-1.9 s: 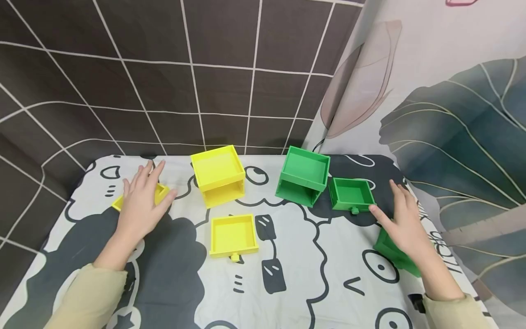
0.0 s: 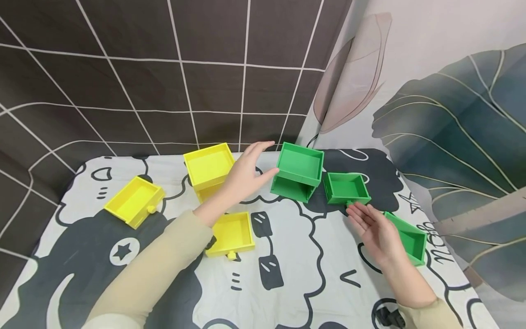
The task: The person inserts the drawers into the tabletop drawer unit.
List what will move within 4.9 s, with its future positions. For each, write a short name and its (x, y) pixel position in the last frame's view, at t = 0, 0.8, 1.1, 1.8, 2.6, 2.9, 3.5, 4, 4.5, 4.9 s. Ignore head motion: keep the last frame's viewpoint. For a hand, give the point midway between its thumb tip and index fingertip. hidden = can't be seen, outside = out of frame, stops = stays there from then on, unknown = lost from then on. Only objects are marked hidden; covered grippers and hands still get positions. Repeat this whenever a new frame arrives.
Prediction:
green drawer with knob: (346, 188) (346, 188) (346, 188) (346, 188) (346, 187) (346, 187) (345, 187) (349, 190) (345, 196) (339, 200)
left hand: (279, 156) (283, 153) (286, 154) (291, 150) (288, 151) (286, 151) (281, 155) stops
right hand: (366, 206) (354, 212) (352, 208) (354, 203) (353, 201) (353, 200) (354, 198) (359, 203) (356, 212) (349, 217)

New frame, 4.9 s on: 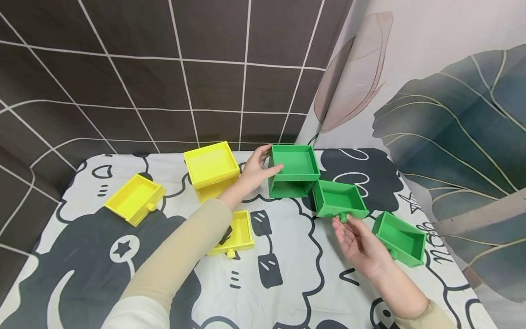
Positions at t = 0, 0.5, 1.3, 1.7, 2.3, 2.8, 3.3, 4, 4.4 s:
green drawer with knob: (339, 199) (326, 207) (299, 204) (298, 200) (297, 197) stops
right hand: (349, 217) (337, 224) (311, 221) (309, 217) (308, 213) (309, 212) (310, 212) (307, 212) (303, 209)

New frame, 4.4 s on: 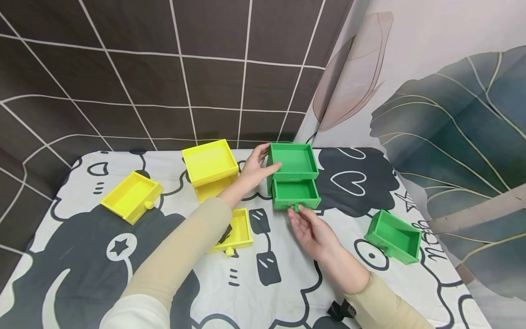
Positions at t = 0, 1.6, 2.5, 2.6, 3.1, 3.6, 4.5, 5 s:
right hand: (302, 207) (326, 202) (363, 225) (366, 228) (378, 243) (392, 252) (394, 250) (394, 245)

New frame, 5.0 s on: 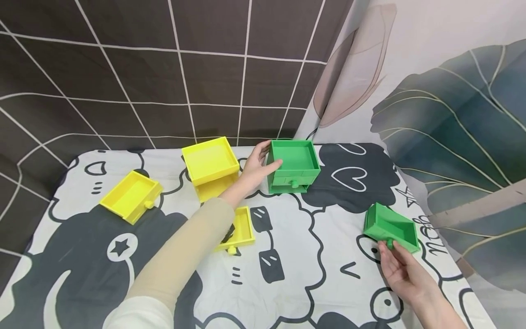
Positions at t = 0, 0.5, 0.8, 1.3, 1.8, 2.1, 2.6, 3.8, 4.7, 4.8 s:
green drawer with knob: (392, 228) (374, 217) (359, 212) (334, 209) (309, 210) (300, 208) (294, 203) (292, 191) stops
right hand: (396, 241) (379, 232) (365, 228) (338, 226) (315, 227) (306, 224) (299, 218) (295, 199) (295, 192) (296, 192)

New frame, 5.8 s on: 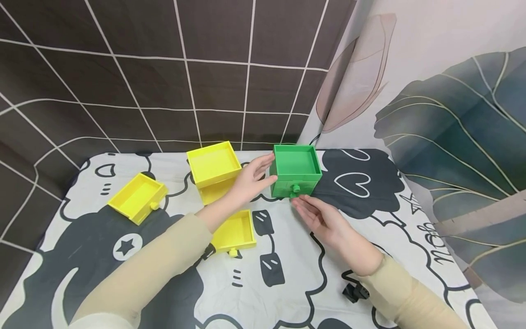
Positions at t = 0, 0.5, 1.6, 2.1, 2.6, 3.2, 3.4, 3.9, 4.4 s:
left hand: (278, 166) (265, 180) (242, 229) (244, 258) (239, 266) (237, 258) (240, 255) stops
right hand: (306, 197) (305, 192) (272, 167) (256, 153) (244, 151) (234, 147) (232, 146) (231, 147) (235, 150)

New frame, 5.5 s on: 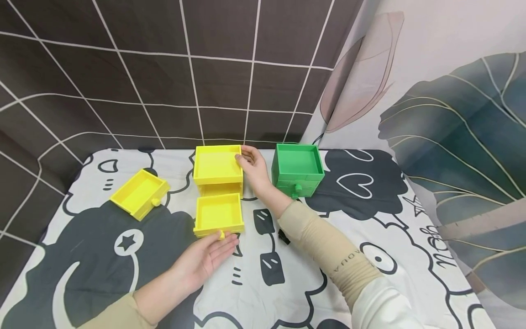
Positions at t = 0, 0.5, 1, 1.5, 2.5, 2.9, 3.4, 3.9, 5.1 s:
yellow drawer with knob: (219, 214) (219, 203) (220, 200) (219, 197) (218, 193) (219, 192) (218, 186) stops
left hand: (230, 234) (230, 221) (230, 218) (228, 212) (227, 204) (229, 199) (226, 189) (225, 189) (193, 206)

